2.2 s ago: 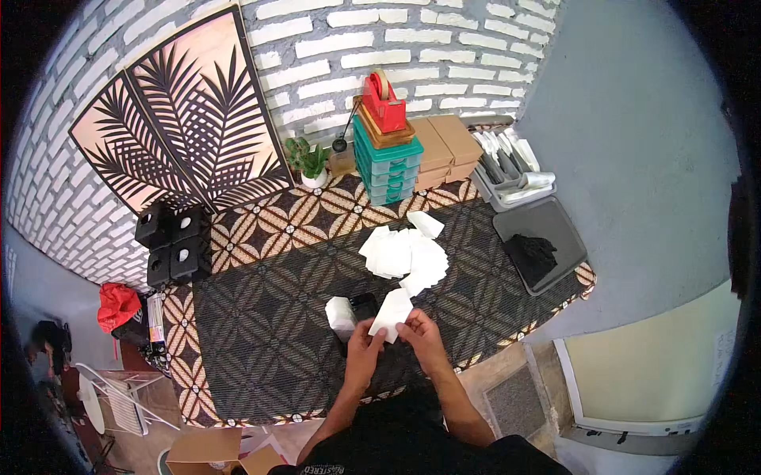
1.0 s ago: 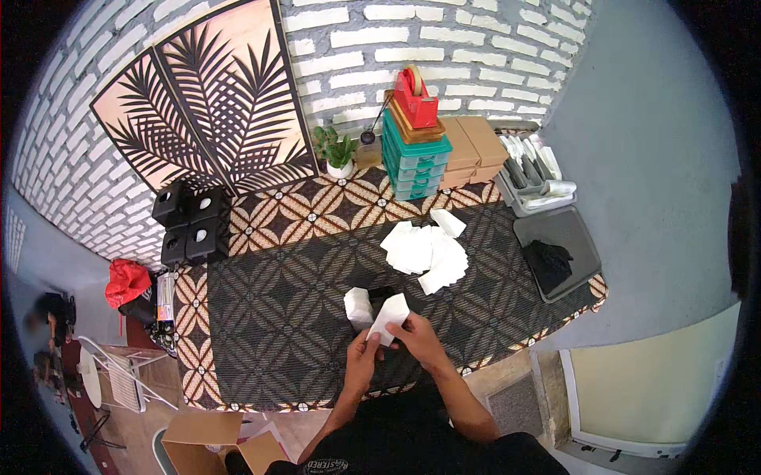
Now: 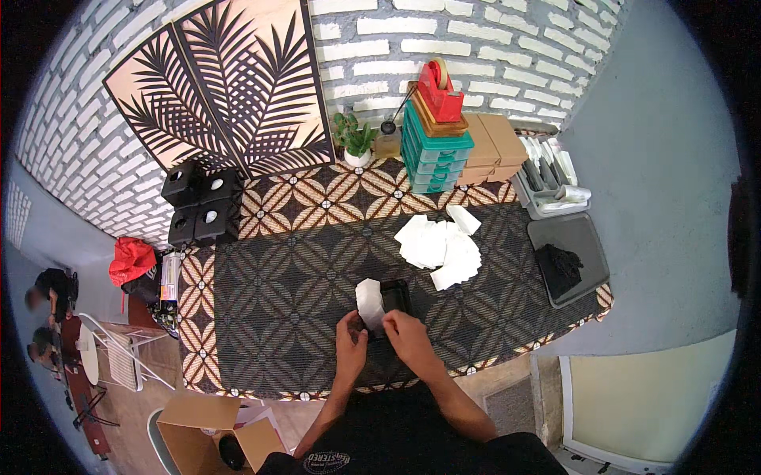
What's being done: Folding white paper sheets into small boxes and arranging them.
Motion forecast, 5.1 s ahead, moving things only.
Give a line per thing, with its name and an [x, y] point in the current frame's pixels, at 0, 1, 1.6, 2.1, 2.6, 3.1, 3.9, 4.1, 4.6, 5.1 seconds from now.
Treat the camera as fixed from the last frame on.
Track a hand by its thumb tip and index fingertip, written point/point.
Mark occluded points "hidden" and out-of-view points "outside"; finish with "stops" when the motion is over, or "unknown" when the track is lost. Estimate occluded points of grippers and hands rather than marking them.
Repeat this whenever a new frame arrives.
folded white paper sheet: hidden hidden hidden hidden [442, 278] [436, 279] [438, 303] [437, 303] [445, 299] [425, 307]
left hand: [363, 331]/[354, 312] [362, 330]/[353, 312] [367, 328]/[351, 301] [371, 323]/[354, 295] [400, 322]/[392, 296] [411, 325]/[408, 301] [410, 329]/[410, 309] [408, 328]/[408, 309] [414, 327]/[412, 309] [405, 323]/[403, 321]
right hand: [386, 325]/[388, 318] [374, 331]/[381, 333] [380, 334]/[386, 333] [381, 325]/[383, 318] [438, 289]/[442, 283] [435, 288]/[438, 282] [437, 319]/[453, 306] [436, 321]/[451, 307] [439, 315]/[443, 313] [413, 323]/[409, 317]

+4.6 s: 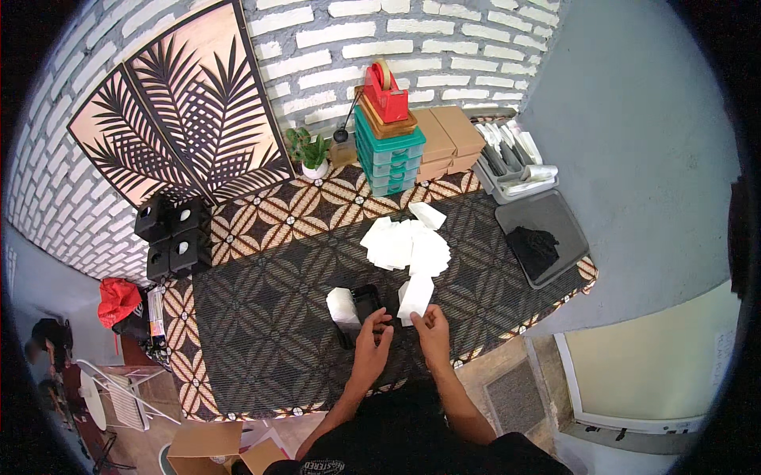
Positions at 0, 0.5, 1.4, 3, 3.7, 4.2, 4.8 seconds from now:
folded white paper sheet: [416, 298] [395, 308] [381, 317] [343, 314] [342, 308] stops
folded white paper sheet: [403, 297] [403, 297] [403, 297] [403, 297] [406, 301] [410, 302] [386, 316]
left hand: [390, 329]/[385, 312] [379, 327]/[377, 325] [363, 337]/[364, 341] [344, 343]/[333, 327] [362, 339]/[356, 325] [380, 341]/[376, 324] [371, 332]/[370, 334]
right hand: [413, 315]/[418, 311] [386, 326]/[383, 321] [373, 315]/[368, 313] [356, 336]/[361, 333] [404, 315]/[410, 303] [415, 321]/[424, 310] [383, 319]/[378, 319]

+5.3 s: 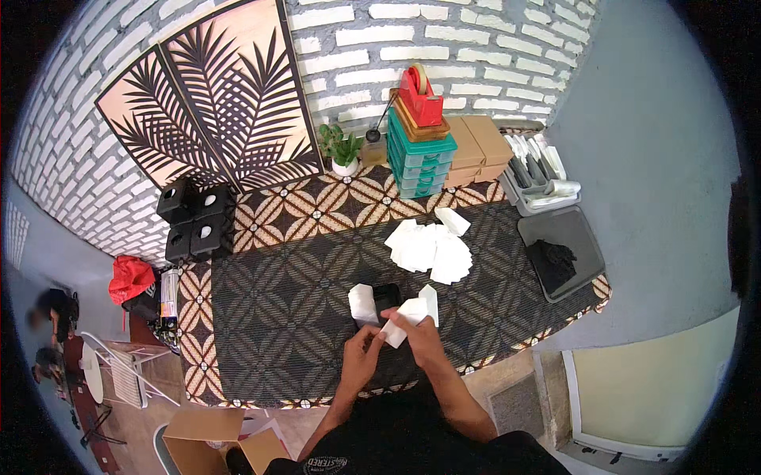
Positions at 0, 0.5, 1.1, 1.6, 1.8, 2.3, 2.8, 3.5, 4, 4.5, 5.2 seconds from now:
folded white paper sheet: [404, 321] [381, 315] [364, 312] [362, 307] [362, 307] [362, 307] [362, 307] [362, 307] hidden hidden hidden
folded white paper sheet: [430, 303] [430, 303] [430, 303] [426, 306] [427, 306] [403, 305] [397, 315] [387, 321] [365, 316] [365, 311] [349, 301]
left hand: [382, 333]/[383, 336] [353, 334]/[350, 323] [357, 336]/[351, 322] [388, 336]/[389, 324] [392, 338]/[393, 325] [388, 329]/[388, 326] [383, 332]/[380, 333] [369, 338]/[370, 338] [356, 337]/[346, 322] [360, 339]/[351, 323] [346, 341]/[337, 323]
right hand: [393, 316]/[385, 315] [386, 322]/[389, 312] [379, 331]/[379, 309] [426, 323]/[441, 309] [427, 324]/[439, 313] [395, 327]/[395, 319] [398, 324]/[392, 325] [385, 319]/[383, 316] [379, 328]/[377, 314] [370, 339]/[376, 340] [360, 326]/[355, 320]

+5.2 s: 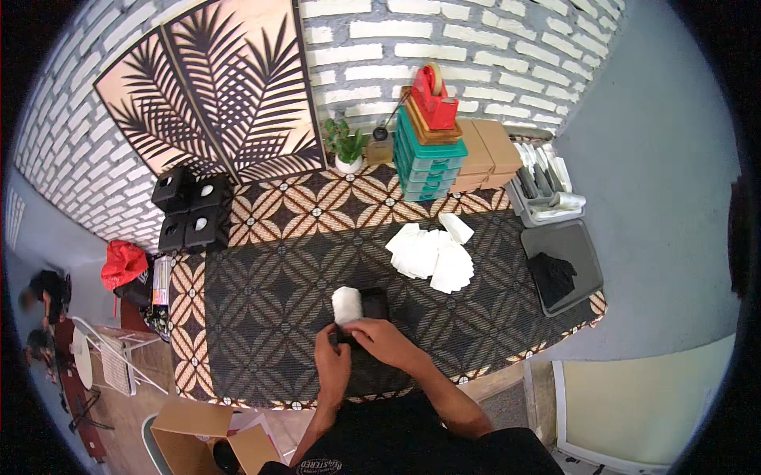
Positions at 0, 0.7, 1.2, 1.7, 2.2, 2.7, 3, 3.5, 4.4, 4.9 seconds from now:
stack of folded white papers: [453, 268] [450, 266] [432, 297] [422, 314] [419, 315] [419, 320] [416, 330] stops
folded white paper sheet: hidden hidden hidden hidden hidden [419, 312] [428, 308] [410, 332] [387, 337] [363, 330]
left hand: [342, 345]/[333, 327] [436, 292]/[431, 275] [414, 312]/[428, 310] [411, 328]/[401, 311] [414, 339]/[405, 317] [417, 340]/[405, 317] [414, 344]/[399, 321] [389, 348]/[388, 349] [371, 351]/[370, 356] [341, 348]/[329, 334]
right hand: [357, 332]/[352, 325] [437, 279]/[468, 259] [426, 330]/[437, 312] [430, 326]/[434, 315] [422, 324]/[427, 316] [420, 321]/[426, 316] [424, 329]/[425, 324] [413, 331]/[407, 326] [395, 328]/[389, 327] [372, 330]/[374, 321]

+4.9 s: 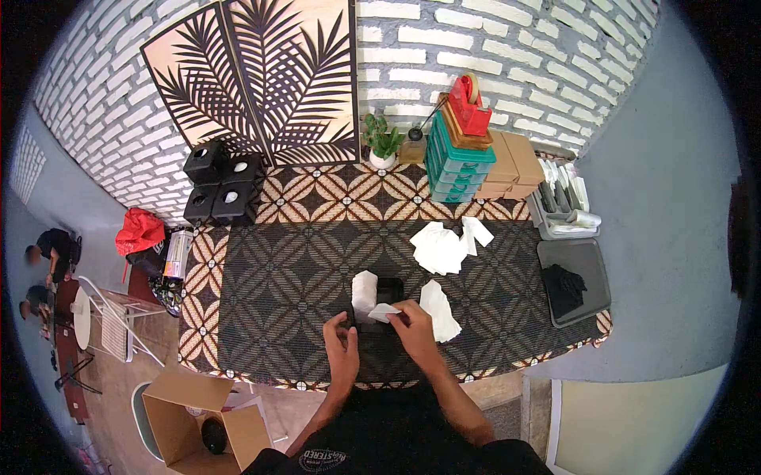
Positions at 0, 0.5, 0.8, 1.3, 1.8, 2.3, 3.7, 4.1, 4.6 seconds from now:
folded white paper sheet: [383, 312] [363, 303] [364, 301] [366, 293] [367, 292] [367, 292] [367, 292] [367, 292] hidden
folded white paper sheet: hidden hidden hidden hidden [433, 303] [416, 298] [401, 323] [376, 308] [368, 299]
left hand: [356, 331]/[347, 316] [357, 329]/[347, 313] [354, 329]/[348, 313] [351, 328]/[349, 313] [386, 327]/[390, 313] [403, 327]/[402, 316] [383, 337]/[385, 337] [353, 324]/[345, 308] [355, 327]/[348, 310]
right hand: [390, 316]/[392, 307] [375, 325]/[382, 302] [371, 325]/[374, 324] [360, 321]/[363, 318] [435, 314]/[446, 306] [421, 316]/[422, 313] [407, 306]/[398, 299] [384, 314]/[388, 306] [382, 321]/[387, 303]

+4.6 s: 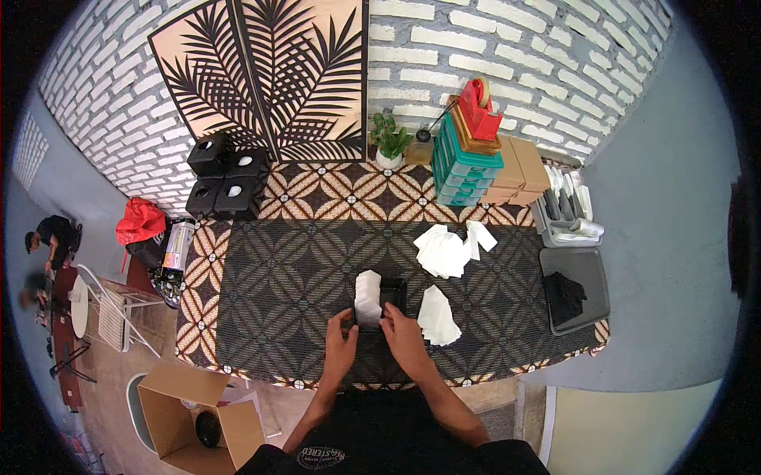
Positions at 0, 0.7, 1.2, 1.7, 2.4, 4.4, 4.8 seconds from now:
folded white paper sheet: hidden hidden [435, 304] [435, 308] [420, 310] [375, 316] [370, 297]
left hand: [354, 328]/[348, 310] [352, 327]/[349, 311] [358, 329]/[357, 315] [385, 334]/[389, 325] [409, 332]/[408, 322] [343, 316]/[339, 301] [356, 320]/[342, 291]
right hand: [382, 323]/[388, 305] [361, 325]/[365, 327] [427, 317]/[435, 307] [431, 324]/[443, 315] [418, 329]/[420, 322] [388, 320]/[391, 310] [416, 317]/[420, 310]

